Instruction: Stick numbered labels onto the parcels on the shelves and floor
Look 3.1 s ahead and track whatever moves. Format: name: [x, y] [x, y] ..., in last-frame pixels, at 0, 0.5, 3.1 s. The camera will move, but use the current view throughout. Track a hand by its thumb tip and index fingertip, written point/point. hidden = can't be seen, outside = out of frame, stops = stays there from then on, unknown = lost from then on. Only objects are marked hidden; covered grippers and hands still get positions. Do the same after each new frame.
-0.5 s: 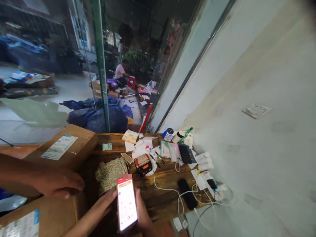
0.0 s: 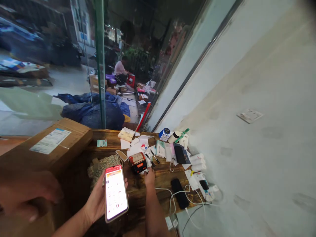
smartphone with lit screen: [116, 193] [137, 167] hidden
white charging cable: [166, 190] [175, 183] hidden
left hand: [110, 173]/[123, 176] [125, 153]/[140, 154] unknown
right hand: [146, 167]/[146, 168] [154, 177]/[149, 182] unknown

